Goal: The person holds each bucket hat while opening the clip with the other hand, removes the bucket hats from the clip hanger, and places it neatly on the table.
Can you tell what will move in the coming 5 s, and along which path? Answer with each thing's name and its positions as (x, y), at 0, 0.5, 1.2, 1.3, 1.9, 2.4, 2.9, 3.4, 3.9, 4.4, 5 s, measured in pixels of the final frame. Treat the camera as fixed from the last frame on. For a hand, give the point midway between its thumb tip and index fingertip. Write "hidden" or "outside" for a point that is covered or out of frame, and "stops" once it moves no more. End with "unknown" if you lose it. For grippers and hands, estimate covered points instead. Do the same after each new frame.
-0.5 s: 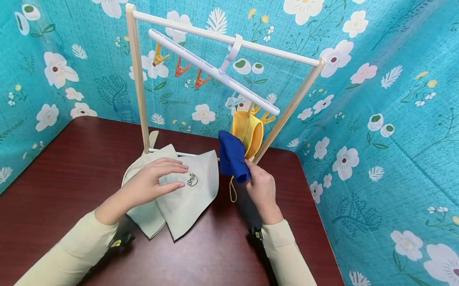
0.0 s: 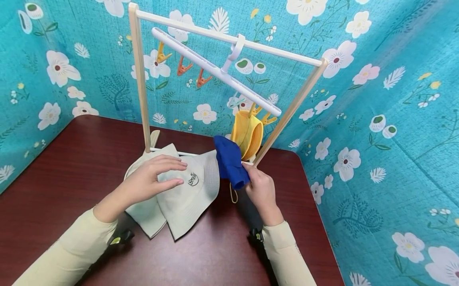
blue bucket hat: (230, 162) (226, 169) (218, 176) (216, 179) (213, 189) (212, 197) (212, 202) (212, 204) stops
left hand: (187, 177) (185, 175) (181, 171) (181, 172) (180, 172) (181, 172) (181, 173) (180, 174) stops
right hand: (249, 168) (246, 171) (243, 173) (241, 174) (238, 178) (237, 185) (236, 189) (235, 193) (236, 196) (236, 200) (240, 203)

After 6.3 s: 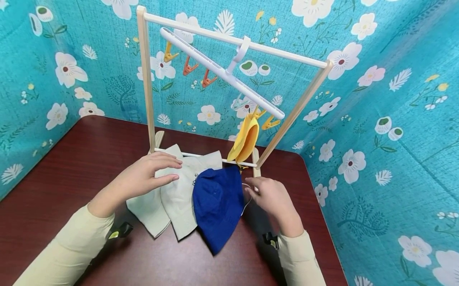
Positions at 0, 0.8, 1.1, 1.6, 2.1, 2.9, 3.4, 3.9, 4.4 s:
left hand: (182, 174) (182, 173) (183, 173) (188, 172) (198, 166) (229, 148) (246, 128) (254, 116) (261, 109)
right hand: (250, 185) (251, 174) (252, 172) (252, 171) stops

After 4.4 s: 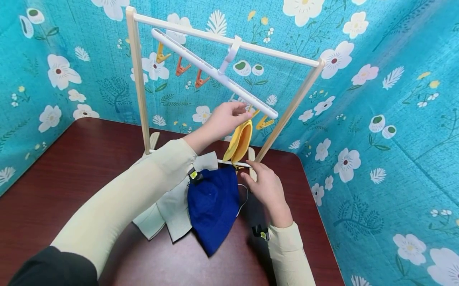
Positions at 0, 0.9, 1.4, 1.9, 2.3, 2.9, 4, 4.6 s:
left hand: (254, 109) (264, 113) (266, 112) (263, 117) (264, 116) (261, 115) (259, 113) (259, 111)
right hand: (247, 168) (248, 168) (249, 167) (247, 165) (243, 158) (238, 154) (245, 153) (247, 153)

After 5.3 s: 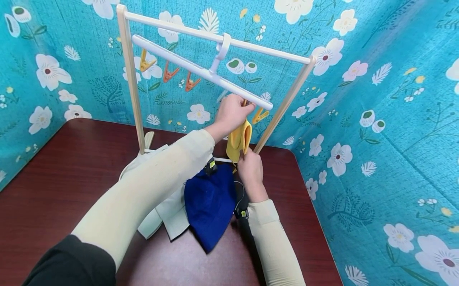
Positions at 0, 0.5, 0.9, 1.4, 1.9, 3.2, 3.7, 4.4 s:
yellow bucket hat: (240, 141) (240, 141) (243, 142) (242, 144) (246, 144) stops
yellow hanger clip: (246, 103) (246, 103) (247, 102) (250, 102) (254, 103) (257, 106) (251, 114) (251, 114)
left hand: (253, 108) (254, 108) (256, 108) (258, 108) (263, 108) (266, 108) (258, 111) (245, 118)
right hand: (244, 152) (246, 154) (249, 154) (251, 155) (256, 156) (259, 156) stops

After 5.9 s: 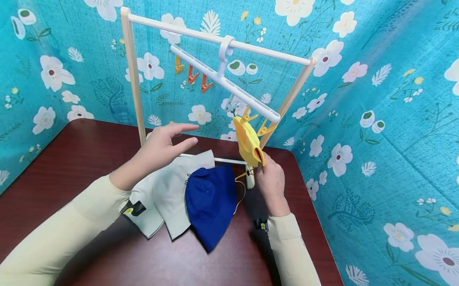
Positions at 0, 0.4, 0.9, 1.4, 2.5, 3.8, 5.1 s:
yellow bucket hat: (248, 143) (249, 145) (251, 147) (253, 150) (259, 159) (259, 172) (245, 185)
left hand: (202, 135) (188, 138) (175, 148) (169, 159) (170, 165) (164, 161) (162, 159)
right hand: (263, 156) (264, 157) (265, 159) (268, 163) (274, 172) (274, 180) (265, 189)

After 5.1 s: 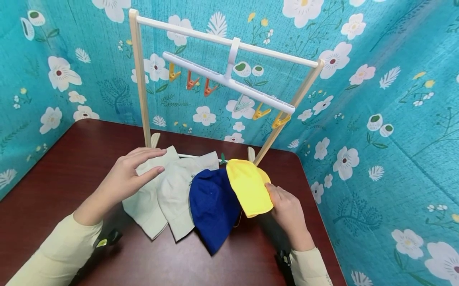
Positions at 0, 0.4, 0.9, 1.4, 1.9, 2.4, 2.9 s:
yellow bucket hat: (250, 188) (248, 190) (245, 192) (244, 195) (242, 196) stops
right hand: (270, 192) (268, 194) (265, 195) (263, 198) (261, 203) (259, 205) (258, 207)

